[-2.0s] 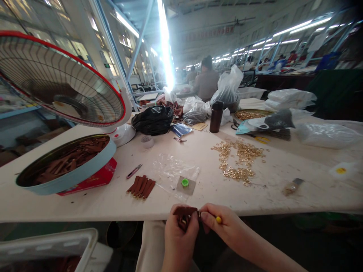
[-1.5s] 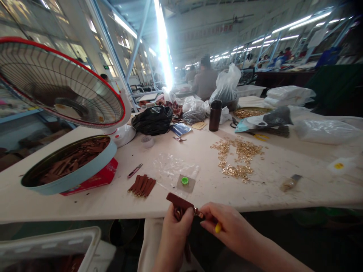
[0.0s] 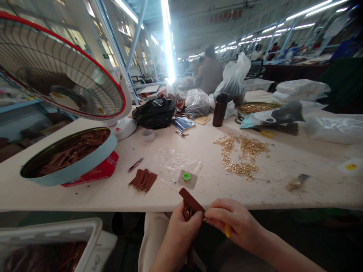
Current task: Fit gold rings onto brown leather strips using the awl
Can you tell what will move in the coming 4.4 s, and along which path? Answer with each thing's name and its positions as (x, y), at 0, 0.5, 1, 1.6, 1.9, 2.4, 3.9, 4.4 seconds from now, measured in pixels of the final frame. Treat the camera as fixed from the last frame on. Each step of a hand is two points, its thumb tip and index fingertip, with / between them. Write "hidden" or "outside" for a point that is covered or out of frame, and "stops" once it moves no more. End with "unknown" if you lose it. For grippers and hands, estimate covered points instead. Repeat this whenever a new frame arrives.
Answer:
yellow-handled awl: (228, 229) (228, 221) (228, 219) (222, 210) (220, 209) (222, 207) (217, 175) (197, 166)
bunch of brown leather strips: (187, 215) (190, 214) (196, 223) (195, 219) (192, 213) (192, 210) (169, 196) (163, 189)
brown leather strip: (192, 201) (195, 201) (211, 209) (210, 196) (211, 192) (213, 190) (180, 180) (174, 176)
left hand: (204, 211)/(202, 205) (207, 213)/(204, 208) (210, 222)/(210, 222) (203, 214)/(206, 218) (202, 209)/(202, 212) (208, 208)/(204, 209) (180, 191)/(178, 195) (172, 184)/(172, 190)
right hand: (209, 219)/(203, 221) (210, 215)/(211, 224) (211, 220)/(210, 220) (205, 208)/(201, 208) (203, 203)/(199, 201) (205, 200)/(200, 194) (214, 163)/(209, 175) (191, 159)/(191, 169)

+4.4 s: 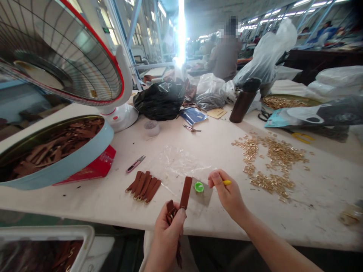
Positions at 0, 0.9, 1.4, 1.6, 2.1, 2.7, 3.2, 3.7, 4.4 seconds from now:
yellow-handled awl: (221, 184) (259, 188) (285, 219) (268, 215) (287, 232) (303, 230) outside outside outside
bunch of brown leather strips: (171, 213) (182, 218) (188, 225) (187, 222) (189, 226) (207, 216) outside outside outside
brown leather strip: (186, 193) (195, 194) (204, 198) (202, 195) (217, 226) (232, 202) (284, 247) outside (272, 258)
gold ring: hidden (195, 212) (203, 219) (202, 217) (210, 223) (222, 215) outside hidden hidden
left hand: (184, 207)/(183, 214) (195, 212)/(193, 217) (207, 221)/(201, 220) (205, 217)/(201, 220) (208, 219)/(205, 225) (225, 215)/(220, 219) outside/(247, 271) outside outside
right hand: (214, 172)/(211, 184) (266, 170)/(250, 182) (296, 191)/(272, 207) (277, 192)/(257, 210) (294, 203)/(266, 220) (296, 204)/(278, 222) (290, 256)/outside outside outside

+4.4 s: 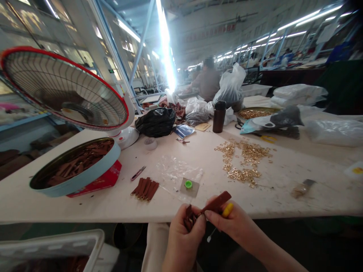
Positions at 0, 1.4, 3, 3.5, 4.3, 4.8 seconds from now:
yellow-handled awl: (226, 212) (217, 213) hidden (200, 217) (230, 204) (233, 175)
bunch of brown leather strips: (189, 218) (183, 217) (122, 211) (127, 199) (202, 229) (183, 203)
brown leather strip: (217, 202) (213, 206) (153, 191) stops
brown leather strip: hidden hidden hidden hidden (205, 216) (186, 197)
left hand: (208, 212)/(201, 219) (196, 215)/(193, 218) (126, 192)/(126, 196) (133, 190)/(135, 197) (214, 225)/(217, 246) (195, 200)/(197, 214)

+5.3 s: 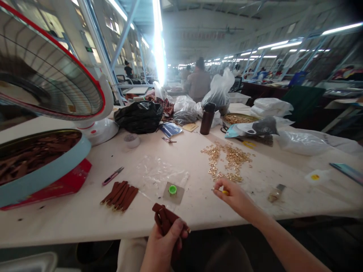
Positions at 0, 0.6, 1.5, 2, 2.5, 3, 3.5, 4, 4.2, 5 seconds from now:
yellow-handled awl: (224, 192) (218, 244) (209, 235) (205, 234) (216, 260) (222, 254) (222, 253) (211, 237) (206, 233) (190, 179)
bunch of brown leather strips: (163, 222) (173, 269) (159, 237) (168, 238) (167, 238) (184, 256) (182, 252) (181, 243) (174, 235) (150, 210)
brown leather strip: (170, 216) (178, 251) (165, 225) (173, 226) (174, 223) (193, 232) (205, 229) (196, 216) (193, 211) (163, 194)
gold ring: (213, 190) (195, 241) (189, 233) (187, 227) (194, 247) hidden hidden hidden hidden hidden
left hand: (185, 217)/(183, 223) (189, 249)/(190, 251) (180, 225)/(175, 233) (185, 229)/(184, 233) (189, 237)/(183, 249) (198, 255)/(200, 261) (201, 250)/(199, 246) (191, 241)/(190, 250) (189, 233)/(188, 234) (162, 204)/(162, 211)
right hand: (215, 190)/(216, 192) (196, 248)/(192, 242) (189, 231)/(193, 242) (185, 227)/(190, 241) (196, 249)/(190, 249) (200, 254)/(209, 257) (200, 243)/(196, 244) (191, 234)/(188, 237) (188, 225)/(186, 233) (184, 172)/(181, 182)

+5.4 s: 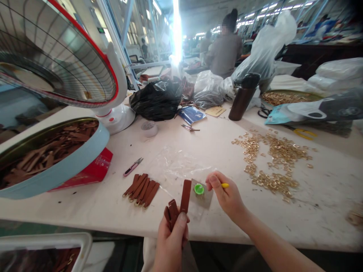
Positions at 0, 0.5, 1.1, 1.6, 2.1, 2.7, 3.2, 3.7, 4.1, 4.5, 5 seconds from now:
yellow-handled awl: (220, 186) (229, 190) outside outside outside (236, 251) outside outside outside outside (255, 182)
bunch of brown leather strips: (171, 215) (173, 217) outside outside outside (130, 218) (132, 226) (196, 262) outside outside (202, 238)
brown leather strip: (185, 196) (187, 197) (218, 221) (238, 253) (256, 257) (152, 194) stops
brown leather strip: hidden hidden hidden hidden hidden hidden hidden hidden (231, 263) outside (211, 231)
gold ring: hidden (185, 214) (224, 269) hidden hidden hidden hidden hidden hidden hidden hidden
left hand: (187, 211)/(185, 215) (188, 213)/(186, 216) outside/(218, 270) outside outside (146, 214)/(144, 213) (136, 217)/(143, 209) outside/(212, 250) outside/(218, 256) outside/(241, 268) (229, 239)/(217, 237)
right hand: (212, 176)/(209, 188) (222, 177)/(215, 188) outside outside outside (210, 240)/(204, 231) (198, 256)/outside outside outside outside (256, 180)/(253, 180)

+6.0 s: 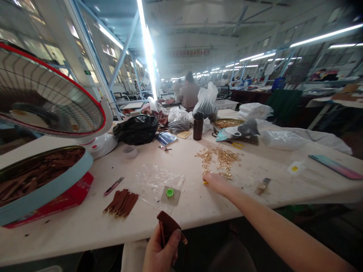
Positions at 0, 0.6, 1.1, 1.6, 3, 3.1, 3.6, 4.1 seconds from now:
yellow-handled awl: (206, 183) (204, 188) (188, 206) (198, 220) (203, 228) (202, 230) (205, 232) (205, 226)
bunch of brown leather strips: (164, 230) (159, 221) (161, 218) (165, 221) (175, 234) (176, 233) (177, 231) (173, 233)
brown leather strip: (171, 224) (165, 212) (167, 215) (171, 211) (183, 215) (192, 216) (199, 216) (197, 209)
gold ring: hidden (195, 190) (172, 203) (183, 215) hidden hidden hidden hidden
left hand: (180, 228)/(176, 232) (174, 213)/(171, 218) (169, 209)/(168, 209) (177, 211)/(175, 213) (184, 230)/(184, 237) (186, 231)/(187, 235) (190, 229)/(188, 234) (190, 232)/(187, 235)
right hand: (205, 184)/(206, 181) (197, 189)/(197, 193) (173, 202)/(173, 208) (181, 215)/(183, 223) (188, 226)/(188, 227) (189, 226)/(189, 228) (191, 224)/(189, 230) (190, 221)/(188, 232)

